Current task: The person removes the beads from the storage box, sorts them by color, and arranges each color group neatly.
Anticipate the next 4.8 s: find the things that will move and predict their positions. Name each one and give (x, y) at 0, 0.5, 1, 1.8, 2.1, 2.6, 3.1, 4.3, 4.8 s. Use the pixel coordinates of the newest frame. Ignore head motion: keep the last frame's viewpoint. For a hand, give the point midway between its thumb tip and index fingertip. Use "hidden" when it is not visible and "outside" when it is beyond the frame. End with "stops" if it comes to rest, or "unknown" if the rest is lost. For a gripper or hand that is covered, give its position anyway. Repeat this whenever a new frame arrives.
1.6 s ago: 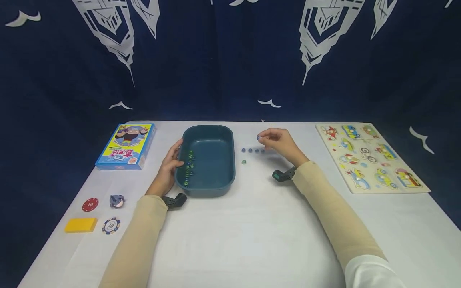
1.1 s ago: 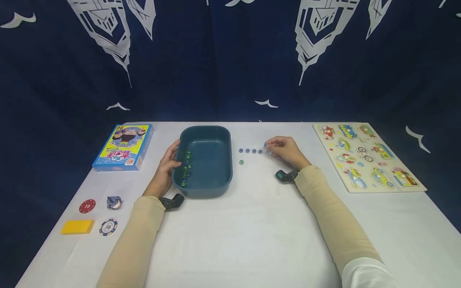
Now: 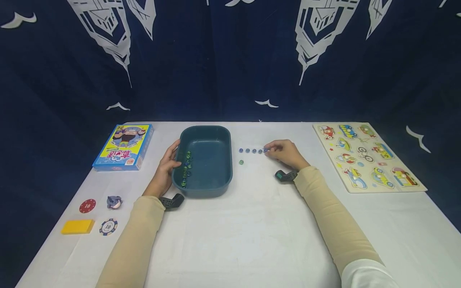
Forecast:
green glass bead: hidden hidden hidden hidden (187, 152) (188, 153) (193, 142) (248, 154) (247, 161)
right hand: (271, 151) (267, 141) (227, 134) (194, 148) (194, 150) (195, 153) (199, 142) (255, 155) (254, 161)

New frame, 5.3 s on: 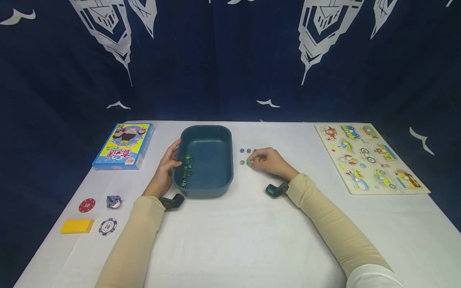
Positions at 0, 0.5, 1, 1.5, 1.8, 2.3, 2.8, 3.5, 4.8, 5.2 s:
blue glass bead: hidden hidden hidden hidden hidden hidden (189, 158) (192, 151) (272, 142) (274, 146)
right hand: (254, 163) (254, 163) (255, 158) (236, 143) (211, 141) (196, 152) (197, 158) (199, 151) (278, 143) (280, 147)

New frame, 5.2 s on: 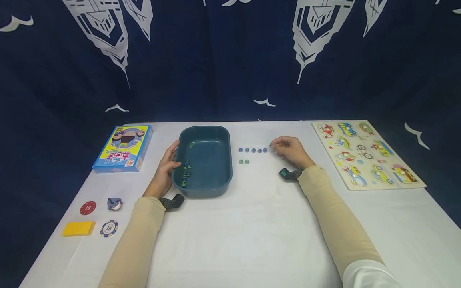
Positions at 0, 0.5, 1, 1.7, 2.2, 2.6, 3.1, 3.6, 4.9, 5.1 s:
green glass bead: hidden hidden hidden hidden hidden (186, 158) (186, 158) (187, 159) (246, 154) (249, 157)
right hand: (277, 146) (276, 150) (276, 149) (276, 143) (242, 130) (203, 143) (192, 155) (193, 159) (253, 155) (256, 157)

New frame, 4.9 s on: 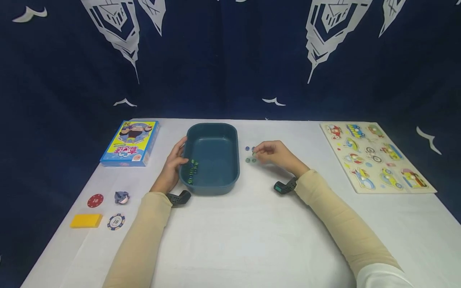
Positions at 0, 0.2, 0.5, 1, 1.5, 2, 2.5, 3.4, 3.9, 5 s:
green glass bead: (254, 153) (256, 156) (260, 156) (260, 160) stops
green glass bead: hidden hidden hidden hidden hidden hidden hidden (194, 160) (195, 162) (252, 148)
right hand: (260, 155) (263, 156) (265, 158) (266, 160) (265, 161) (264, 152) (239, 150) (201, 157) (202, 164) (259, 150)

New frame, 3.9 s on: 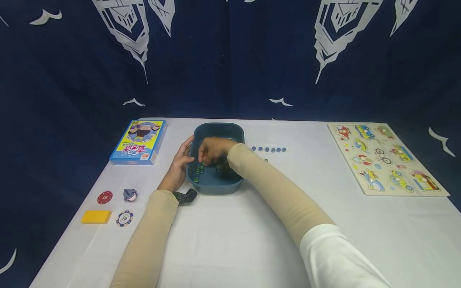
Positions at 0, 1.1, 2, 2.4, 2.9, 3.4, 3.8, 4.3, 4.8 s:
green glass bead: (202, 162) (259, 148) (272, 159) stops
right hand: (208, 164) (265, 150) (278, 161) (278, 161) (278, 160) (261, 145) (217, 156) (206, 162) (212, 162)

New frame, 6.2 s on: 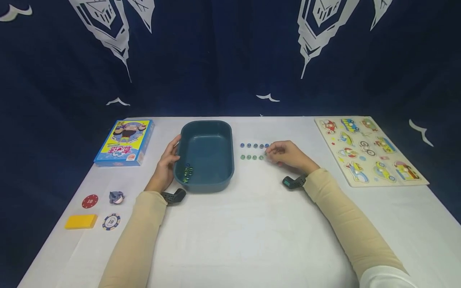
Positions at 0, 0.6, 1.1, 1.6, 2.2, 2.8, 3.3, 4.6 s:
green glass bead: hidden hidden hidden hidden hidden (189, 169) (189, 169) (269, 148)
right hand: (273, 156) (273, 158) (271, 153) (244, 142) (203, 156) (196, 167) (198, 170) (275, 150)

